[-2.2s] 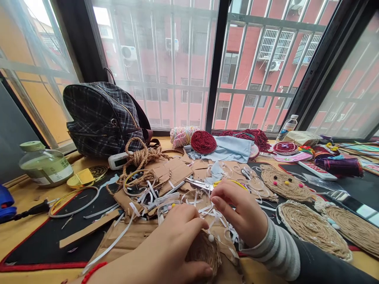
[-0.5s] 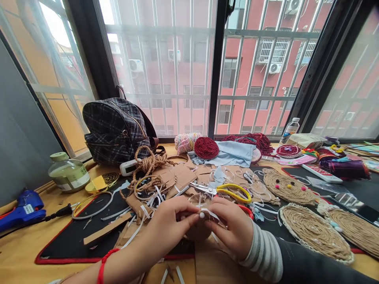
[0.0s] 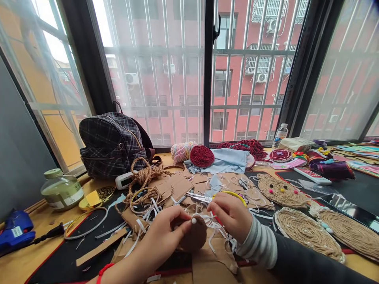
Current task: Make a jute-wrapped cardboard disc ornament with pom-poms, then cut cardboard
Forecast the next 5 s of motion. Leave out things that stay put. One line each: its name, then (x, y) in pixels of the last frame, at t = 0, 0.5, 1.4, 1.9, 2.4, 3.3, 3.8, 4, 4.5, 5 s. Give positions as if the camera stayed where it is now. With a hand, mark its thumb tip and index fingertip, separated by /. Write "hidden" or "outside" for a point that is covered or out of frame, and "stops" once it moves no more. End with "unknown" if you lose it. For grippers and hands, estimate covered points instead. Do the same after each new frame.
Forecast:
small jute-wrapped disc with pink and white pom-poms: (193, 233) (194, 233) (194, 230) (198, 232) (198, 233) (199, 234) (202, 236) (203, 236) (202, 236) (200, 233)
left hand: (193, 222)/(191, 227) (193, 223)/(192, 225) (194, 218)/(191, 221) (197, 223)/(194, 227) (197, 224)/(194, 228) (196, 224)/(203, 231) (198, 226)/(205, 234) (198, 232)/(206, 234) (202, 226)/(202, 234) (200, 221)/(201, 229)
right hand: (209, 203)/(208, 216) (213, 202)/(214, 208) (203, 217)/(201, 221) (205, 221)/(206, 227) (201, 218)/(201, 225) (203, 217)/(199, 227) (205, 220)/(201, 230) (206, 219)/(202, 230) (204, 219)/(201, 229) (207, 213)/(202, 223)

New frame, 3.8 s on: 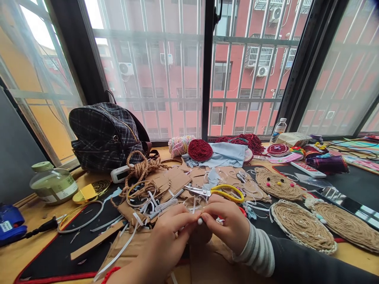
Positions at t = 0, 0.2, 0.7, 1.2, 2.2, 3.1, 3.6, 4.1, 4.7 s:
left hand: (195, 219)/(203, 227) (195, 225)/(204, 227) (199, 219)/(200, 227) (197, 215)/(198, 222) (198, 214)/(198, 215) (201, 216)/(199, 216) (199, 217)/(198, 227) (198, 214)/(200, 216) (198, 215)/(198, 217)
right hand: (203, 213)/(199, 223) (203, 212)/(200, 223) (202, 213)/(198, 222) (204, 206)/(199, 216) (199, 216)/(199, 209) (200, 219)/(198, 212) (201, 221)/(202, 219) (200, 216)/(200, 213) (204, 219)/(201, 216)

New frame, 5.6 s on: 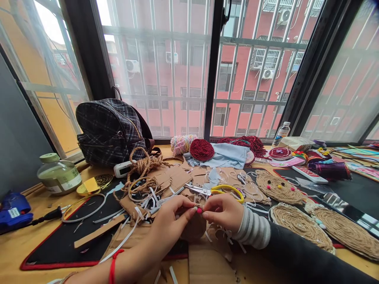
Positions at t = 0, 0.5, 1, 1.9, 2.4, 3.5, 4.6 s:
small jute-wrapped disc with pink and white pom-poms: (193, 224) (193, 224) (193, 200) (193, 201) (193, 201) (194, 204) (194, 206)
left hand: (197, 211)/(197, 212) (198, 209)/(197, 211) (199, 204)/(197, 201) (201, 207)/(196, 204) (201, 207)/(197, 204) (204, 212)/(198, 210) (200, 214)/(198, 211)
right hand: (202, 216)/(201, 219) (202, 215)/(201, 219) (205, 193)/(206, 199) (207, 200)/(200, 213) (203, 199)/(206, 215) (209, 199)/(212, 214) (208, 199)/(212, 214)

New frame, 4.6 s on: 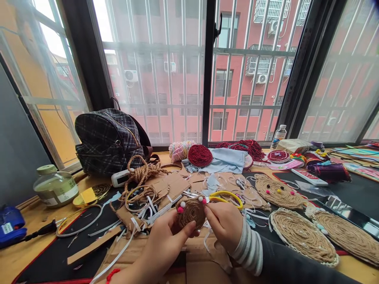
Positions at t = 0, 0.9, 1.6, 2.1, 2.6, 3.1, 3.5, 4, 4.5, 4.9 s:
small jute-wrapped disc with pink and white pom-poms: (192, 215) (192, 220) (191, 213) (190, 215) (193, 222) (193, 222) (193, 219) (189, 207) (187, 204) (181, 196)
black cartoon character patch: (240, 184) (240, 184) (240, 184) (240, 184) (240, 184) (240, 184) (240, 184) (231, 185) (221, 186) (211, 187)
left hand: (198, 223)/(196, 220) (196, 232)/(196, 234) (197, 219)/(194, 215) (196, 222)/(195, 219) (197, 230)/(201, 224) (198, 230)/(200, 226) (197, 229)/(199, 221) (197, 212)/(193, 212) (191, 207)/(189, 202) (185, 200)/(185, 193)
right hand: (206, 207)/(210, 223) (204, 213)/(207, 223) (203, 205)/(210, 222) (206, 210)/(212, 229) (209, 220)/(211, 243) (208, 217)/(212, 241) (209, 217)/(210, 239) (225, 172)/(224, 169) (237, 172)/(237, 176) (215, 182)/(215, 183)

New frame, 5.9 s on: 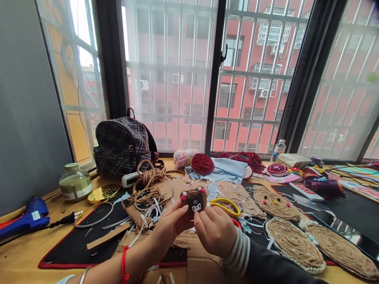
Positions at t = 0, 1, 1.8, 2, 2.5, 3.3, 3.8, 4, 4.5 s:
small jute-wrapped disc with pink and white pom-poms: (194, 202) (193, 204) (193, 205) (192, 205) (190, 204) (186, 198) (189, 201) (189, 200) (193, 204)
black cartoon character patch: (196, 205) (193, 208) (195, 208) (194, 207) (197, 209) (193, 223) (194, 225) (200, 227) (200, 227)
left hand: (191, 206)/(196, 198) (195, 209)/(197, 203) (195, 209)/(196, 204) (195, 207)/(195, 204) (194, 208)/(192, 201) (189, 199)/(188, 195) (190, 201)/(187, 197) (189, 200)/(186, 195) (193, 204)/(195, 200)
right hand: (197, 221)/(194, 219) (201, 203)/(207, 211) (201, 204)/(204, 211) (200, 205)/(202, 209) (195, 215)/(195, 202) (195, 224)/(195, 223) (195, 219)/(195, 222) (199, 209)/(201, 213) (204, 201)/(203, 214)

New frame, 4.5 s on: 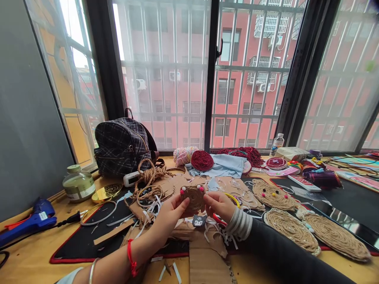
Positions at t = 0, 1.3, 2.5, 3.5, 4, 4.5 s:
left hand: (193, 199)/(195, 196) (195, 205)/(198, 199) (194, 202)/(194, 199) (195, 203)/(196, 199) (189, 199)/(197, 198) (186, 194)/(191, 194)
right hand: (203, 196)/(203, 209) (206, 198)/(210, 211) (207, 194)/(209, 203) (203, 197)/(208, 208) (204, 195)/(208, 206) (205, 194)/(210, 205)

